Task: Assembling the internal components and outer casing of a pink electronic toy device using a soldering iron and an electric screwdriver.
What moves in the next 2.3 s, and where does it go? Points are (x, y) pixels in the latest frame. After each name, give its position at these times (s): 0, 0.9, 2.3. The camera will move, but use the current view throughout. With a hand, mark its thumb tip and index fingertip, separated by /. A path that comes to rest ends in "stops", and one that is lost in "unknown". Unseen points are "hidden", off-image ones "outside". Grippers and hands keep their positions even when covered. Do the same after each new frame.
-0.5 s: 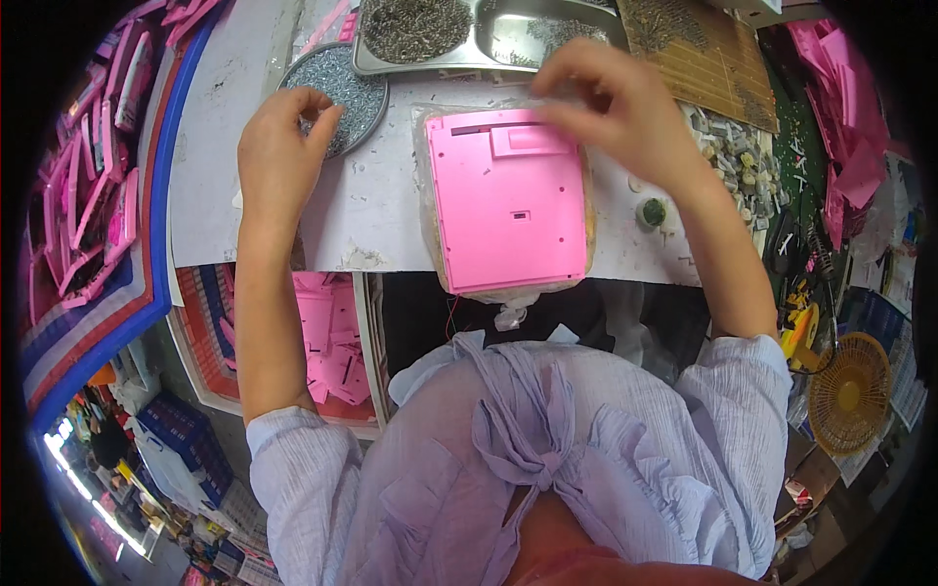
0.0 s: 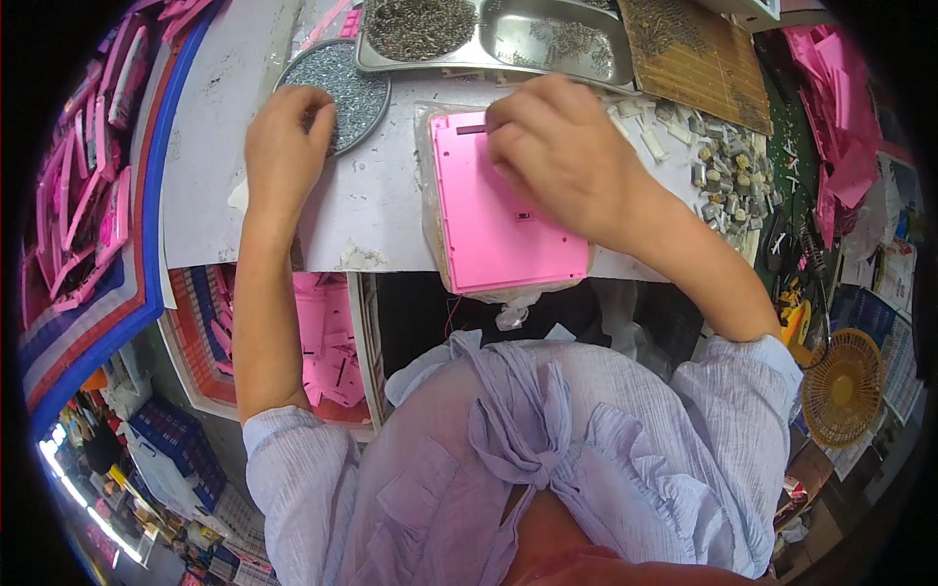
left hand: (327, 107)/(322, 101) (554, 246)/(547, 237) (315, 114)/(305, 116)
right hand: (507, 162)/(507, 148) (560, 193)/(571, 184) unknown

